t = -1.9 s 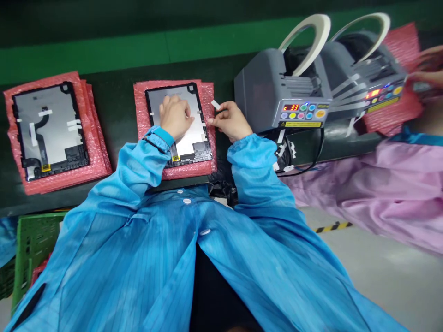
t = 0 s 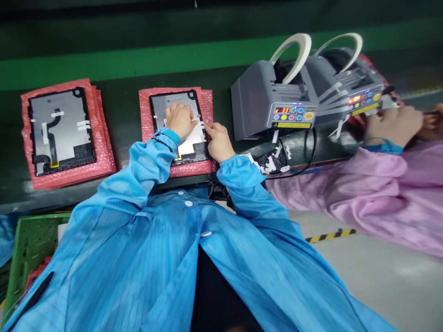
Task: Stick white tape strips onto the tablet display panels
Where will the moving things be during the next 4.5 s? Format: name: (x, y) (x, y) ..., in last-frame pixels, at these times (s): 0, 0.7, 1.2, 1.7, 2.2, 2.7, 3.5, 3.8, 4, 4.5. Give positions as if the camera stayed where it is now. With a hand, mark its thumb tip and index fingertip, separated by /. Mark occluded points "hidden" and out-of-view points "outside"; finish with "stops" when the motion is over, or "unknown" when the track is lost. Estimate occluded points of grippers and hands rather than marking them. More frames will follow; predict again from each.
tablet display panel on pink bubble wrap: (179, 127) (178, 129) (68, 121) (64, 126) stops
white tape strip: (276, 136) (276, 136) (276, 136) (276, 136) (280, 135) (179, 112) (174, 114) (169, 115) stops
white tape strip: hidden hidden hidden hidden hidden (272, 135) (272, 135) (272, 135) (276, 134) (307, 137)
left hand: (196, 123)/(194, 122) (147, 130)/(146, 135) (21, 125)/(25, 126) (100, 125)/(102, 116) (168, 123)/(173, 120) (173, 132)/(176, 123) (175, 132)/(177, 118) (178, 129)/(181, 116) (207, 144)/(211, 136) (215, 150)/(209, 141)
right hand: (207, 135)/(198, 130) (194, 123)/(199, 125) (89, 115)/(83, 104) (203, 136)/(210, 145) (285, 134)/(278, 145) (180, 109)/(184, 115) (180, 113)/(184, 117) (250, 131)/(244, 148) (285, 130)/(269, 145) (300, 137)/(295, 143)

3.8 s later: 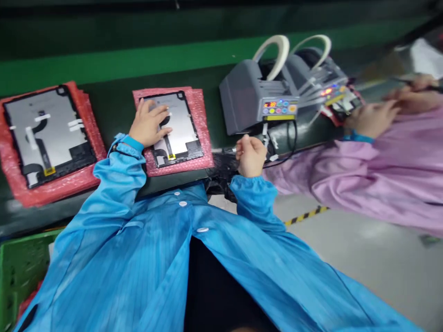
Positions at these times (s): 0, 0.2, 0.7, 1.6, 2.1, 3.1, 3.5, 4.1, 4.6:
white tape strip: (265, 128) (268, 128) (296, 129) (229, 109) (200, 107) (194, 113) (191, 121) (185, 125) (185, 127)
white tape strip: hidden hidden hidden (210, 137) (188, 129) stops
left hand: (175, 129)/(175, 117) (203, 142)/(206, 133) (212, 147)/(204, 139) (206, 128)/(197, 131) (183, 129)/(179, 134) (183, 133)/(181, 134) (178, 116)/(177, 120) (179, 124)/(179, 128) (180, 126)/(178, 131)
right hand: (244, 126)/(239, 143) (275, 123)/(261, 138) (288, 129)/(283, 135) (204, 133)/(227, 119) (186, 130)/(200, 113) (186, 135)/(196, 117) (189, 115)/(197, 122) (185, 125)/(189, 127) (182, 128)/(189, 129)

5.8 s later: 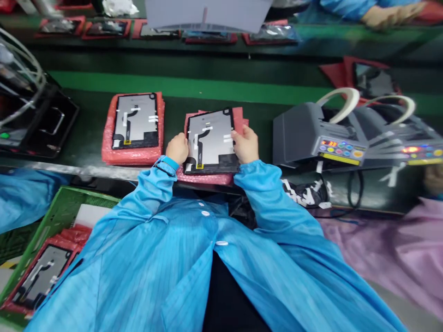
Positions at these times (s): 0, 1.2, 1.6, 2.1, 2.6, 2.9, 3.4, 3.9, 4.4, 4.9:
tablet display panel on pink bubble wrap: (211, 142) (136, 118) stops
white tape strip: (320, 167) (324, 164) (286, 154) (216, 134) (215, 133) (219, 132) stops
white tape strip: hidden hidden hidden (322, 168) (322, 168) (322, 168) (327, 166) (360, 174) (338, 152) (275, 134)
white tape strip: hidden hidden hidden hidden hidden hidden hidden (331, 165) (297, 160) (254, 147)
left hand: (183, 139)/(184, 141) (206, 142)/(208, 140) (210, 149)/(213, 141) (215, 153)/(214, 144) (216, 153)/(212, 147) (215, 151)/(214, 142) (234, 161)/(236, 154) (238, 161)/(240, 156) (275, 157)/(265, 153) (245, 147)/(238, 150)

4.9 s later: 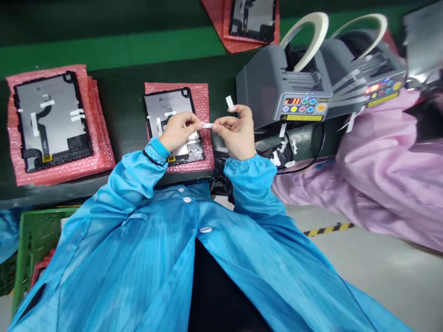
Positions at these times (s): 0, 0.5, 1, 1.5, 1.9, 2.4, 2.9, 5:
tablet display panel on pink bubble wrap: (174, 126) (174, 126) (174, 126) (174, 126) (174, 126) (174, 126) (174, 126) (46, 134)
white tape strip: (230, 102) (211, 104) (207, 107) (197, 123) (194, 120) (194, 120) (22, 116) (22, 116)
white tape strip: (208, 125) (197, 127) (196, 128) (25, 121) stops
left hand: (203, 123)/(197, 129) (189, 126)/(188, 130) (190, 127)/(187, 128) (194, 118)/(189, 122) (190, 119)/(187, 123) (192, 121)/(188, 123) (168, 114)/(166, 115) (27, 143)/(37, 138)
right hand: (208, 124)/(224, 111) (195, 121)/(207, 109) (192, 119)/(202, 110) (196, 114)/(200, 126) (195, 120)/(198, 124) (196, 123)/(199, 125) (199, 126)/(194, 127) (79, 119)/(80, 117)

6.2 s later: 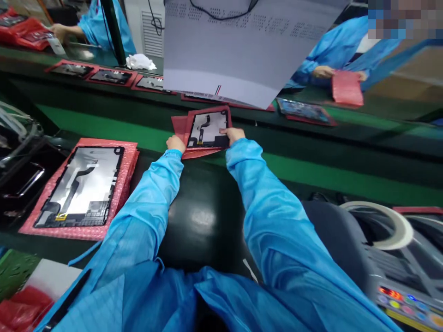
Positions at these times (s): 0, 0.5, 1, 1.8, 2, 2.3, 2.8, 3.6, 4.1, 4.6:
tablet display panel on pink bubble wrap: (208, 129) (242, 189) (236, 224) (213, 229) stops
empty pink bubble wrap bags: (186, 136) (202, 190) (193, 227) hidden hidden hidden hidden hidden hidden hidden
white tape strip: (367, 309) (367, 309) (367, 309) (367, 309) (371, 308) (278, 256) (211, 207) (209, 206) hidden hidden
white tape strip: hidden hidden hidden hidden hidden hidden hidden (367, 312) (385, 328) outside
left hand: (180, 144)/(178, 140) (191, 188)/(194, 177) (180, 217)/(184, 207) (206, 220)/(208, 213) (206, 224)/(210, 213) (206, 232)/(210, 215) (209, 236)/(209, 220) (209, 227)/(215, 205) (232, 232)/(233, 216) (249, 244)/(246, 235)
right hand: (218, 131)/(222, 129) (253, 194)/(256, 196) (251, 232)/(252, 234) (377, 314)/(345, 311) (378, 311)/(364, 317) (281, 255)/(281, 267) (215, 205)/(216, 212) (332, 288)/(320, 304) (392, 327)/(371, 326) (381, 309)/(400, 327)

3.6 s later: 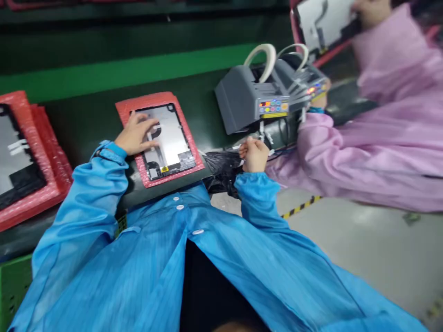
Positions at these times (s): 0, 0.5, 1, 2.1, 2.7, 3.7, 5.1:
white tape strip: (262, 126) (270, 129) (286, 122) (202, 113) (195, 119) (183, 133) (180, 131)
white tape strip: hidden hidden (263, 124) (188, 133) (186, 138) stops
left hand: (162, 142)/(161, 124) (178, 132)/(175, 121) (194, 134)/(192, 132) (182, 133)/(179, 138) (179, 137)/(177, 141) (175, 133)/(175, 136) (131, 144)/(128, 148)
right hand: (246, 128)/(242, 142) (273, 126)/(266, 135) (270, 122)/(278, 127) (186, 131)/(197, 118) (184, 138)/(191, 123) (182, 131)/(187, 134) (186, 129)/(185, 132)

